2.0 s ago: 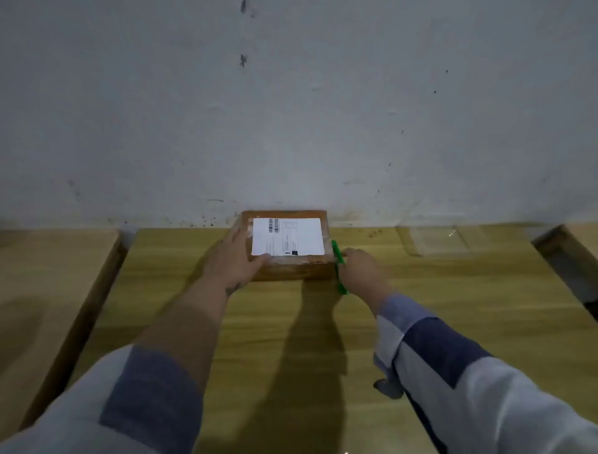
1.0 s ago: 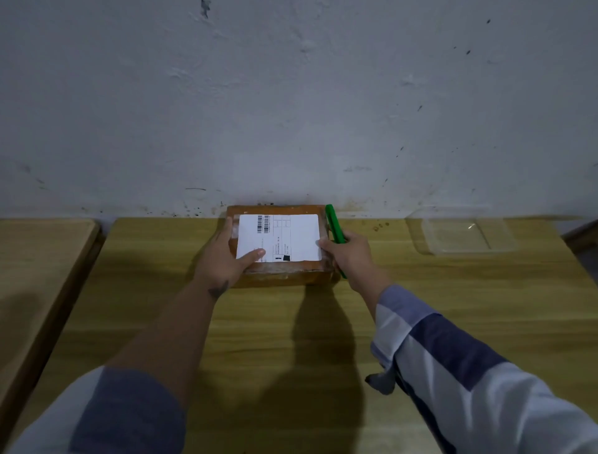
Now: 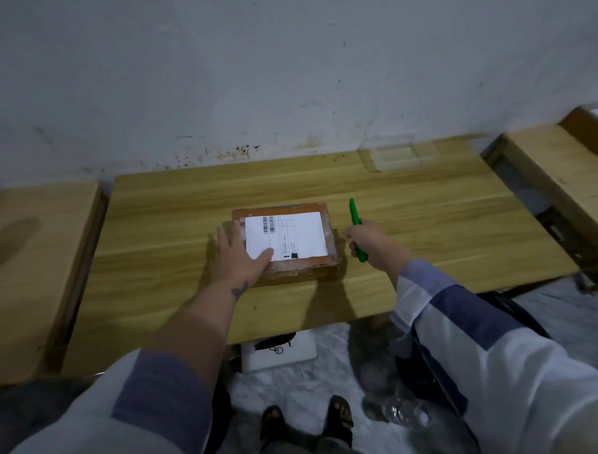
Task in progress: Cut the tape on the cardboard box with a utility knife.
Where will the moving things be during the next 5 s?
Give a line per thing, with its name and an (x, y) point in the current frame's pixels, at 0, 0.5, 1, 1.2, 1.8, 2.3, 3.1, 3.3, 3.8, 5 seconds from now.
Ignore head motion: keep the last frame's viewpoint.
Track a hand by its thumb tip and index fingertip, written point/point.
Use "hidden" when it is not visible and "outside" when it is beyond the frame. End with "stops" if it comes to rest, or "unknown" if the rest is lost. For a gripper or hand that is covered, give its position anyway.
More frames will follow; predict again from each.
green utility knife: (357, 229) (362, 234) (353, 230) (352, 229) (353, 230) (355, 237) (353, 236) (354, 235) (352, 234) (371, 270)
left hand: (270, 249)/(232, 219) (319, 254)/(299, 219) (325, 256)/(300, 220) (334, 269)/(302, 220) stops
right hand: (345, 235)/(348, 229) (361, 243)/(362, 213) (360, 231)/(354, 214) (357, 232)/(352, 214) (359, 228)/(353, 212) (359, 233)/(350, 218) (359, 233)/(353, 219) (360, 232)/(352, 218) (356, 233)/(351, 218) (373, 266)/(362, 251)

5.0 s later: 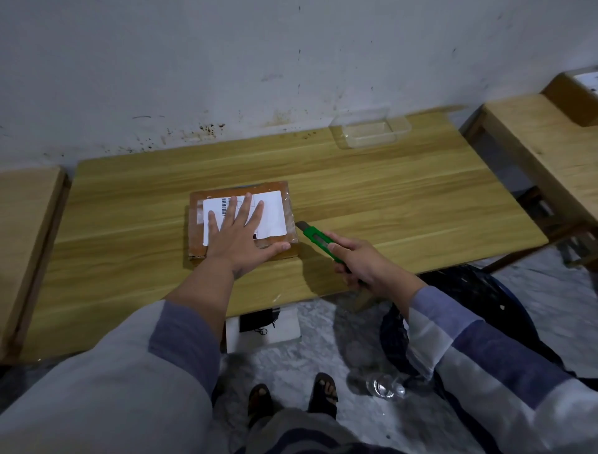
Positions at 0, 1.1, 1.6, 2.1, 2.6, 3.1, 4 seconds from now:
cardboard box with white label: (242, 221) (243, 224) (245, 217) (251, 184) (243, 176) (239, 176) (236, 177)
green utility knife: (329, 247) (305, 227) (309, 226) (299, 153) (275, 137) (274, 188) (276, 157)
left hand: (288, 244)/(261, 199) (249, 241)/(243, 199) (250, 230)/(251, 182) (245, 178)/(230, 157) (232, 171)/(212, 159) (228, 220)/(220, 182) (244, 213)/(233, 175)
right hand: (329, 243)/(321, 228) (292, 237)/(305, 226) (288, 225)/(300, 235) (282, 162)/(290, 161) (268, 140)/(270, 143) (274, 192)/(270, 181) (279, 169)/(279, 143)

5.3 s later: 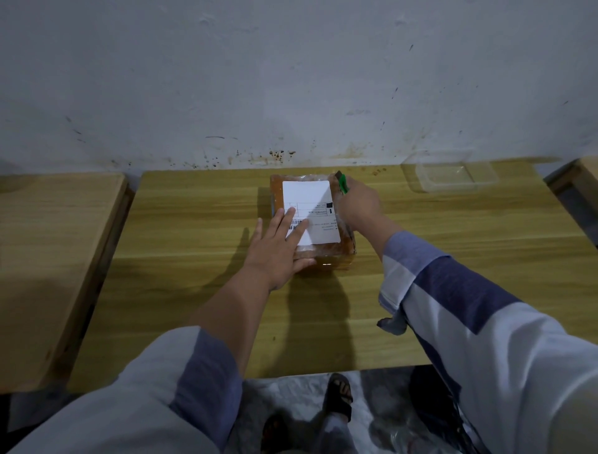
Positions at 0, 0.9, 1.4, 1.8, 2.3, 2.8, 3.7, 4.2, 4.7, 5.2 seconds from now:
green utility knife: (344, 188) (342, 191) (348, 221) (355, 244) (348, 207) (342, 204) (361, 268) (395, 274) (363, 255) (358, 241)
left hand: (315, 255)/(305, 215) (313, 255)/(304, 215) (310, 256)/(302, 216) (317, 259)/(305, 218) (313, 256)/(303, 216) (311, 255)/(304, 215) (317, 258)/(302, 218) (309, 271)/(304, 217) (302, 260)/(299, 216) (304, 258)/(302, 214)
right hand: (340, 192)/(342, 184) (341, 201)/(342, 206) (349, 228)/(351, 238) (359, 258)/(354, 239) (348, 221)/(351, 190) (342, 213)/(343, 205) (373, 279)/(357, 257) (396, 271)/(393, 248) (362, 263)/(359, 243) (361, 252)/(357, 236)

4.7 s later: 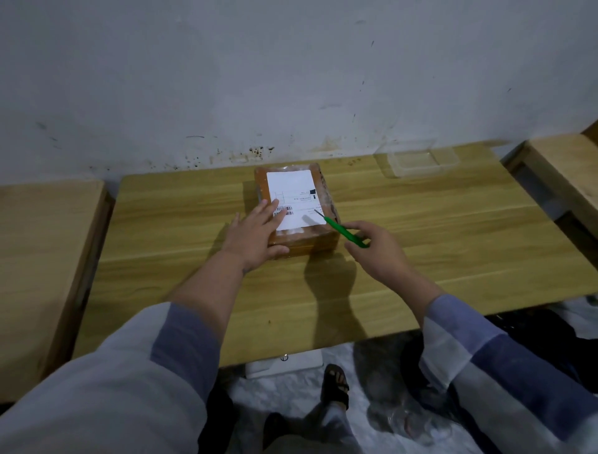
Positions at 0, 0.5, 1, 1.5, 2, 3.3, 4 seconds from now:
green utility knife: (346, 233) (340, 222) (339, 223) (353, 236) (371, 231) (362, 210) (366, 210)
left hand: (289, 246)/(284, 205) (291, 243)/(286, 203) (291, 245)/(286, 205) (294, 235)/(285, 204) (319, 226)/(303, 203) (338, 186)/(340, 171) (339, 187)/(345, 179)
right hand: (346, 241)/(341, 223) (343, 231)/(339, 218) (343, 231)/(339, 217) (356, 245)/(351, 222) (370, 238)/(375, 216) (364, 209)/(366, 194) (368, 209)/(369, 194)

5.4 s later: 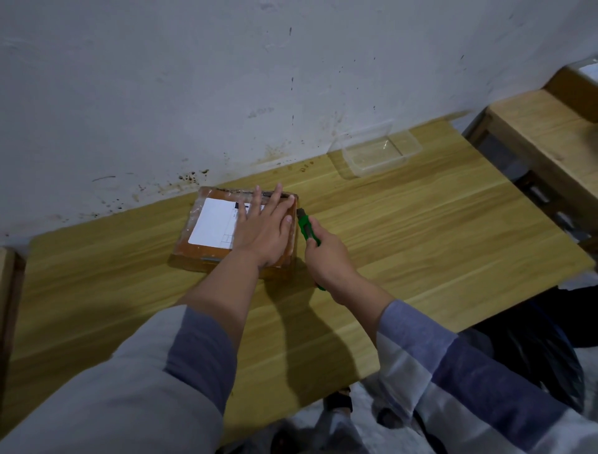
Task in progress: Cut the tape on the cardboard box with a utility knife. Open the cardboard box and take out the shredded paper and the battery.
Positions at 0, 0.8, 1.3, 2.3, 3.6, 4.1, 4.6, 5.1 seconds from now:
cardboard box with white label: (236, 229) (235, 232) (235, 234) (237, 237) (235, 242) (233, 243) (236, 250) (244, 250)
green utility knife: (310, 237) (312, 260) (312, 280) (315, 282) (312, 321) (343, 320) (358, 251) (317, 196)
left hand: (288, 212)/(290, 193) (288, 214)/(288, 194) (289, 216)/(290, 197) (286, 236)/(285, 209) (289, 237)/(282, 211) (287, 240)/(282, 213) (288, 244)/(273, 211) (291, 248)/(268, 217)
right hand: (311, 236)/(309, 212) (314, 259)/(312, 230) (312, 278)/(310, 249) (315, 275)/(313, 245) (313, 309)/(308, 275) (336, 300)/(334, 273) (348, 244)/(351, 222) (315, 200)/(319, 191)

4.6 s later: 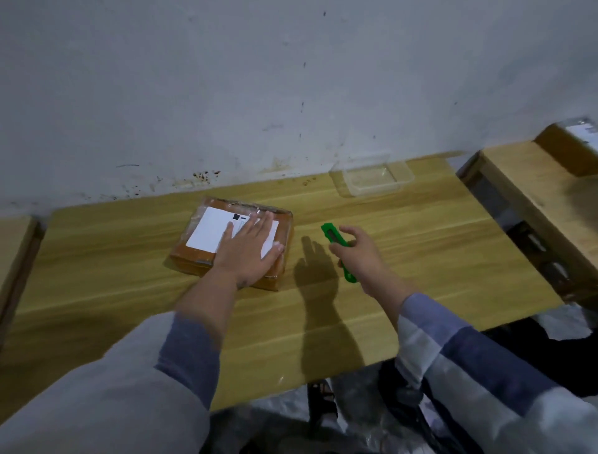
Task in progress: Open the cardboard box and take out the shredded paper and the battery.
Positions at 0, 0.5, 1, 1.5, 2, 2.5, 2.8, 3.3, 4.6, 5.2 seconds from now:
cardboard box with white label: (233, 241) (240, 241) (239, 244) (237, 232) (213, 255) (214, 260) (216, 261) (222, 261) stops
green utility knife: (339, 251) (312, 204) (308, 208) stops
left hand: (280, 240)/(270, 211) (281, 244)/(265, 216) (283, 248)/(266, 218) (230, 254)/(220, 228) (222, 278)/(154, 252) (214, 297)/(163, 248) (220, 296)/(164, 252) (223, 304)/(158, 259) (214, 292)/(162, 255) (220, 281)/(161, 252)
right hand: (332, 246)/(338, 228) (310, 209)/(315, 202) (248, 211)/(242, 206) (275, 218)/(274, 197) (246, 263)/(275, 224) (231, 281)/(245, 229) (229, 285)/(223, 240) (253, 279)/(243, 251) (260, 266)/(259, 257) (259, 259)/(256, 257)

